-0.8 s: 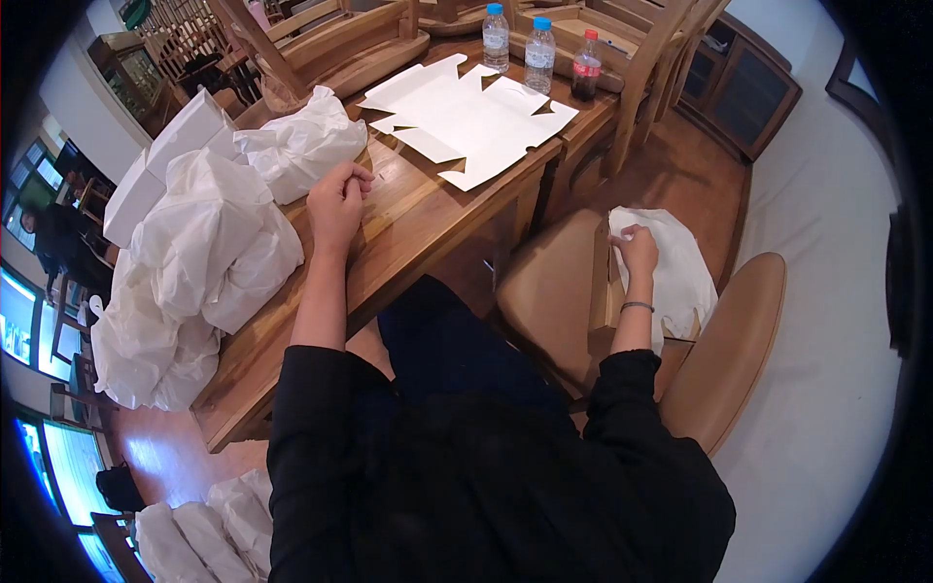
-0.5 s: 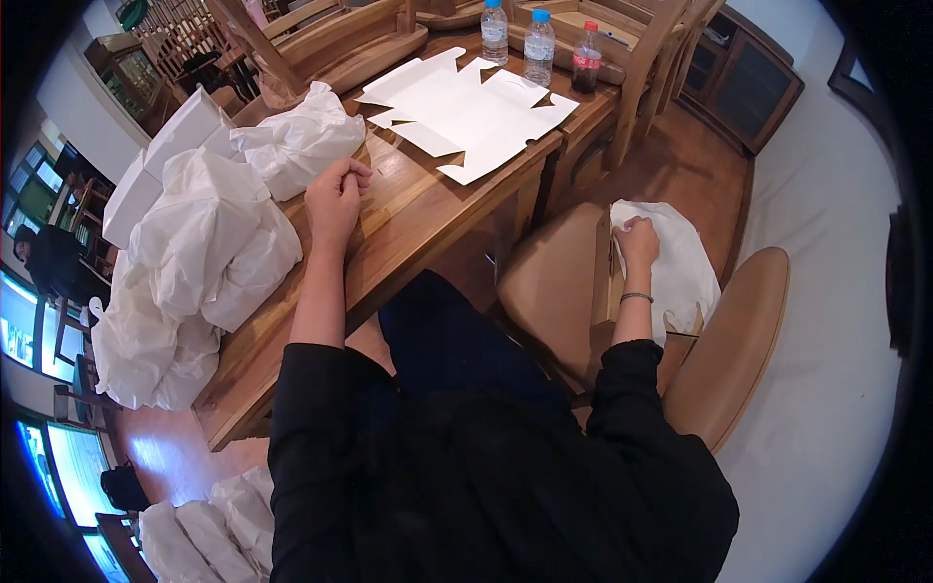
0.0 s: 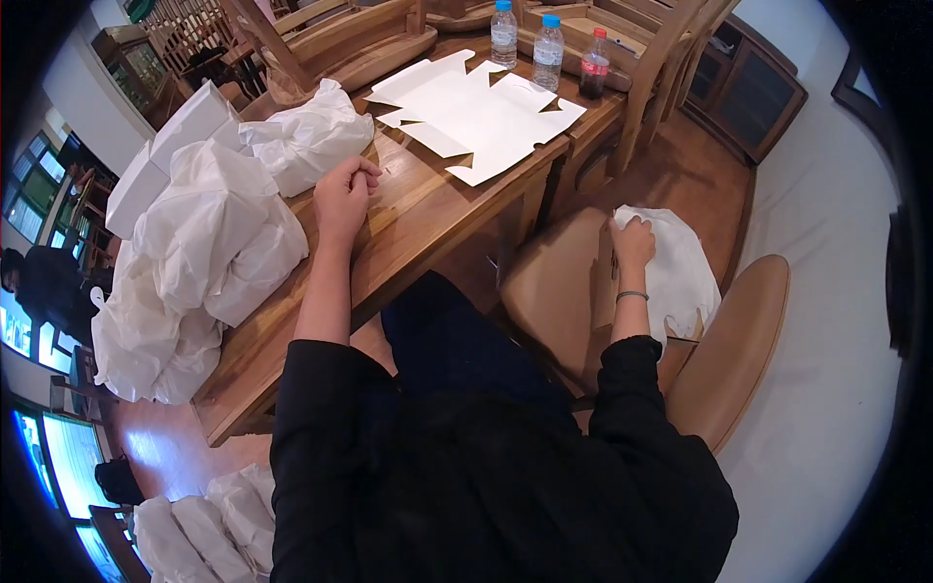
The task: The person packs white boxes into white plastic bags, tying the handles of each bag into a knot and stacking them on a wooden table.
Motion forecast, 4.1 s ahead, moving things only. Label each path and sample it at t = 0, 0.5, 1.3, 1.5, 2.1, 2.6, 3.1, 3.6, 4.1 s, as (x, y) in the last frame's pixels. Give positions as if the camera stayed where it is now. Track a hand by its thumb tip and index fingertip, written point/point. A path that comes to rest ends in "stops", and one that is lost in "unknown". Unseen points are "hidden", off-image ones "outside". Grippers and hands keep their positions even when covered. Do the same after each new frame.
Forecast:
flat white plastic bag: (676, 271) (679, 273) (681, 271) (680, 271) (680, 272) (684, 272) (655, 266) (671, 269) (674, 266)
right hand: (615, 224)/(632, 224) (635, 217)/(638, 217) (637, 216)/(639, 215) (634, 218)/(638, 217) (633, 223)/(637, 228) (648, 218)/(645, 221) (642, 225)/(644, 228) (615, 213)/(613, 201) (609, 216)/(629, 205)

